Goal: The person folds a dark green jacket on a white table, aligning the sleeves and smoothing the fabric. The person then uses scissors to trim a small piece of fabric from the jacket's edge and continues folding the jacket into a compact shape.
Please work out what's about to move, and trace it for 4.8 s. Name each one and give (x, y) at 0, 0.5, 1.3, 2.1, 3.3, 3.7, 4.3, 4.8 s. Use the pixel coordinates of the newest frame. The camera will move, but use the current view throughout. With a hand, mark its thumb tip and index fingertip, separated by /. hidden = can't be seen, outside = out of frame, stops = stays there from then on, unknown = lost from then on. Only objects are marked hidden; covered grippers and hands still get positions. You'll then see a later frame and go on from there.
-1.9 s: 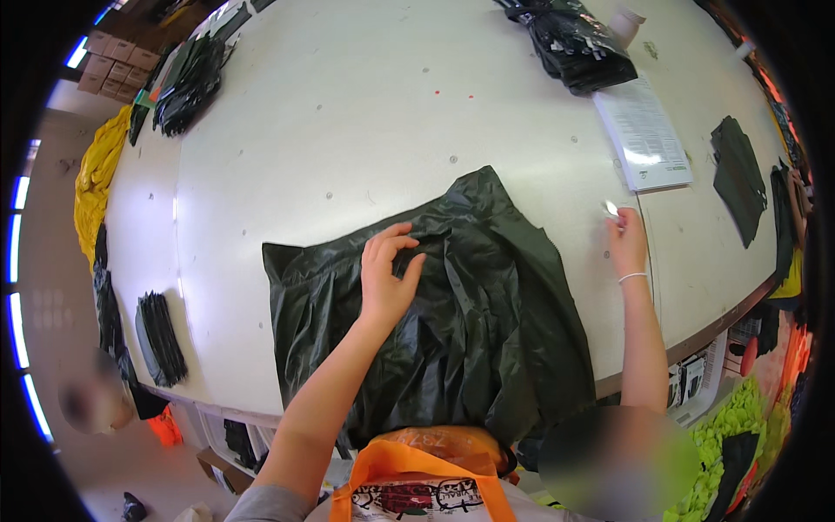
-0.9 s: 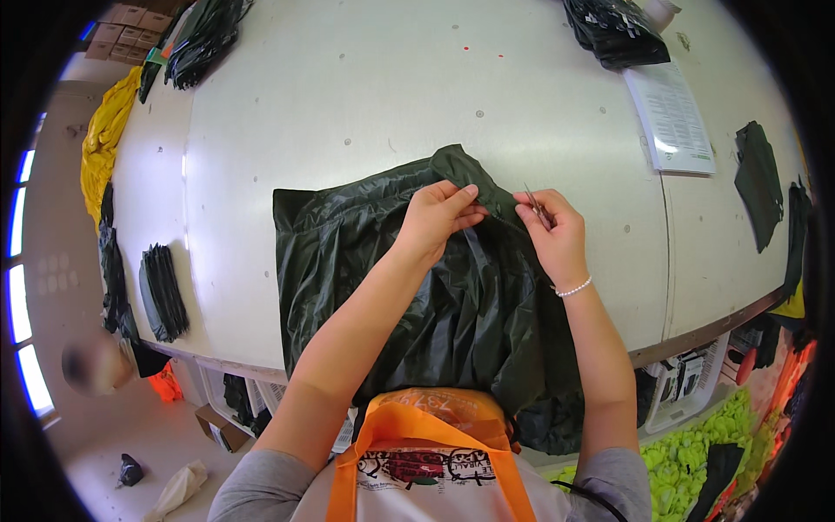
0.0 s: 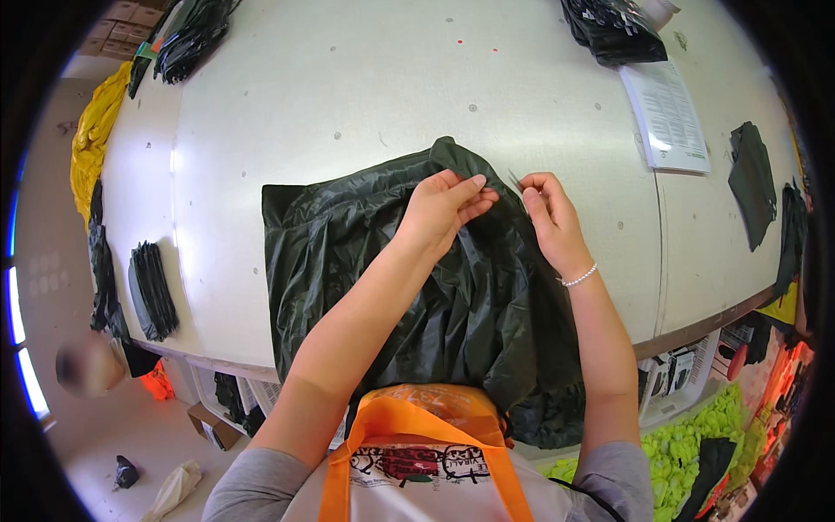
dark green jacket: (424, 277) (423, 277) (435, 276) (398, 480) hidden (245, 254) (373, 203) (365, 214)
small pink thread scissors: (522, 188) (514, 193) (673, 220) stops
left hand: (478, 174)/(477, 184) (482, 173)/(482, 182) (441, 227)/(442, 231) outside unknown
right hand: (522, 194)/(522, 188) (510, 195)/(517, 190) (571, 221)/(570, 212) (402, 396)/(389, 386) unknown

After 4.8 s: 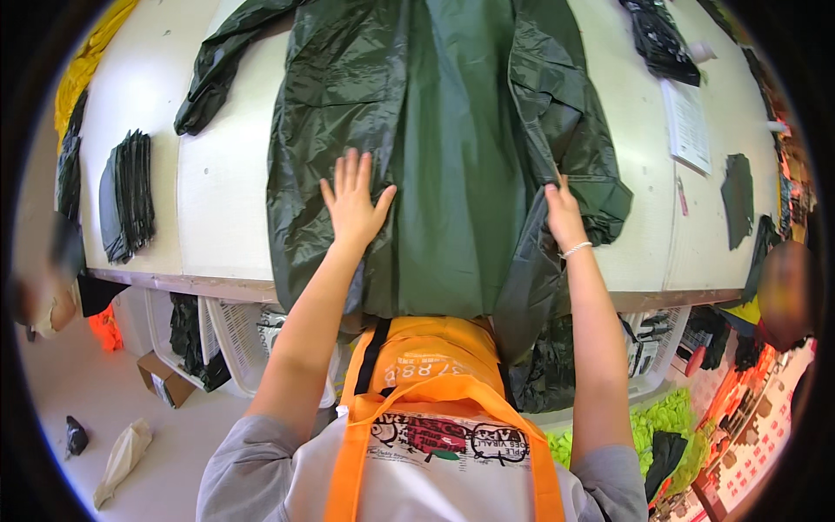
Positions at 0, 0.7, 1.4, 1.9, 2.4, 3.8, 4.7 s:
dark green jacket: (437, 117) (490, 125) (444, 121) (442, 126) (461, 117) (432, 113) (449, 126)
left hand: (391, 189)/(364, 155) (374, 219)/(360, 207) (439, 212)/(425, 206) (479, 170)/(467, 150) (478, 134)/(480, 128) (357, 217)/(370, 215) (410, 243)/(416, 246)
right hand: (545, 188)/(549, 172) (601, 224)/(622, 213) (445, 255)/(447, 258) (564, 250)/(581, 224) (597, 224)/(601, 202) (428, 255)/(425, 244) (433, 242)/(437, 238)

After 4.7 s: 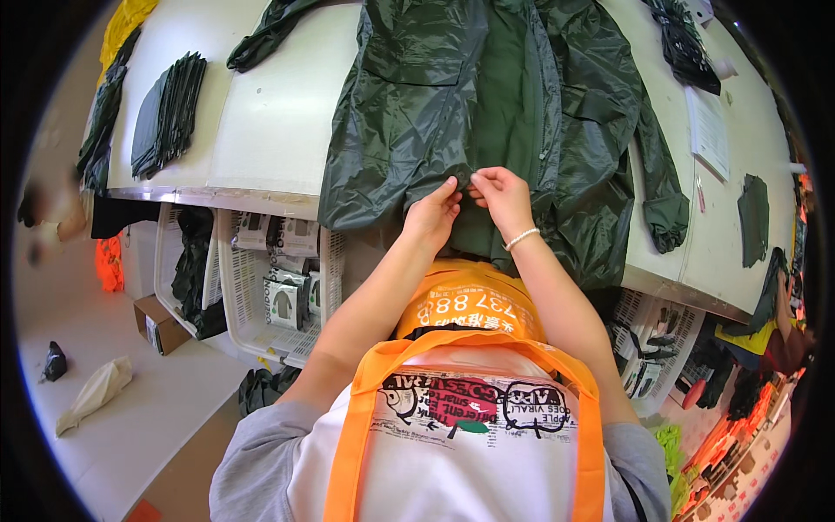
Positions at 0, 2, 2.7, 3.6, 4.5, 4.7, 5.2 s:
dark green jacket: (496, 85) (500, 80) (501, 87) (497, 96) (505, 100) stops
left hand: (448, 177)/(453, 184) (463, 184)/(472, 203) (457, 189)/(464, 193) (488, 174)/(490, 177) (487, 185)/(489, 187) (481, 195)/(483, 196) (485, 197)/(482, 203)
right hand: (471, 177)/(474, 176) (479, 139)/(481, 150) (472, 178)/(476, 181) (502, 197)/(503, 197) (500, 214)/(499, 219) (504, 204)/(504, 210) (500, 205)/(502, 214)

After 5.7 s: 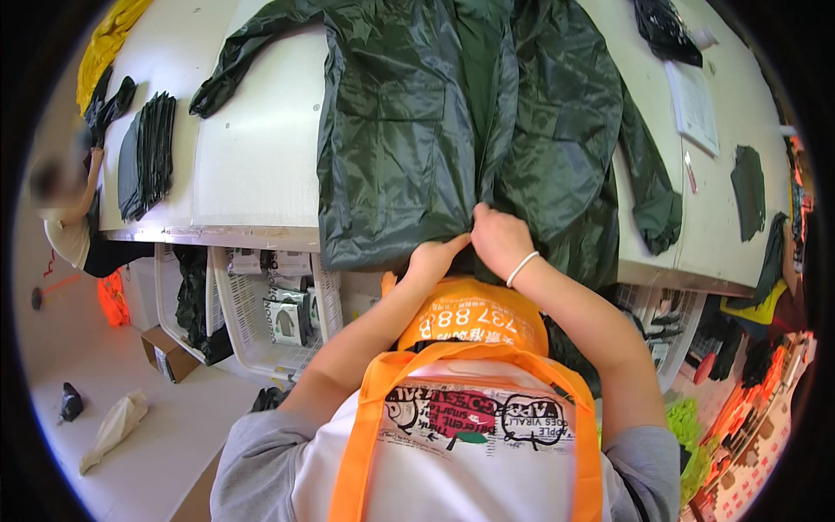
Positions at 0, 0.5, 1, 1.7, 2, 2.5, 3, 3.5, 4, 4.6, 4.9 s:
dark green jacket: (476, 104) (461, 135) (459, 140) (470, 116) (472, 112) (479, 113) (466, 125) (470, 120) (463, 120) (463, 124) (464, 117)
left hand: (462, 243)/(460, 245) (455, 311)/(451, 321) (421, 131)/(410, 138) outside (448, 6)/outside (449, 17)/outside (474, 4)/(453, 9) outside/(470, 8) (471, 48)/(447, 55) (458, 46)/(459, 61) (457, 51)/(457, 55)
right hand: (481, 225)/(484, 224) (496, 31)/(495, 31) outside outside (468, 19)/(476, 15) (485, 2)/(492, 3) (483, 2)/(485, 1) (478, 6)/(479, 5) (479, 65)/(485, 59) (462, 58)/(469, 61) (483, 55)/(484, 60)

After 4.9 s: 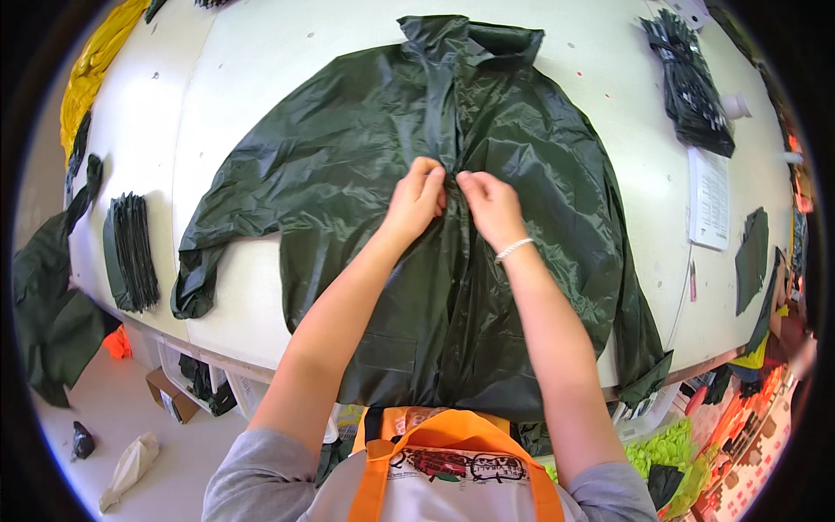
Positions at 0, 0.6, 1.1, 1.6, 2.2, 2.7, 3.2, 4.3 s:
dark green jacket: (450, 215) (446, 225) (459, 246) (460, 241) (470, 243) (461, 236) stops
left hand: (438, 175)/(439, 176) (343, 290)/(316, 261) (291, 335)/(302, 330) (313, 366)/(319, 356) (301, 356)/(291, 365) (342, 315)/(311, 291) (402, 204)/(376, 188) (464, 257)/(442, 265)
right hand: (471, 180)/(471, 184) (665, 199)/(681, 183) (575, 371)/(568, 366) (586, 366)/(580, 372) (646, 329)/(650, 325) (560, 338)/(581, 310) (511, 241)/(536, 215) (468, 259)/(476, 244)

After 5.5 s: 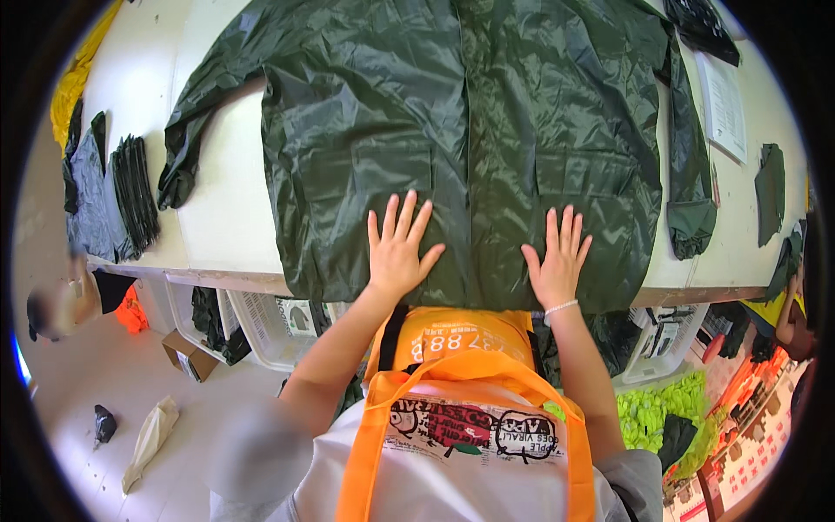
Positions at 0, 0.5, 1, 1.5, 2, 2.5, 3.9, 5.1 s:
dark green jacket: (467, 117) (469, 123) (474, 119) (486, 107) (458, 115) (470, 100) (457, 88) (469, 111)
small pink thread scissors: (716, 187) (716, 187) (716, 187) (716, 187) (716, 187) (715, 160) (459, 86) (451, 149)
left hand: (441, 245)/(428, 203) (469, 249)/(452, 249) (478, 256)/(465, 268) (458, 246)/(453, 261) (456, 260)/(444, 265) (457, 258)/(447, 254) (444, 155)/(440, 150) (424, 136)/(421, 133)
right hand: (525, 239)/(551, 205) (478, 268)/(494, 254) (476, 272)/(483, 267) (461, 266)/(472, 264) (662, 186)/(660, 175) (715, 166)/(717, 164) (436, 106)/(446, 97) (453, 159)/(458, 144)

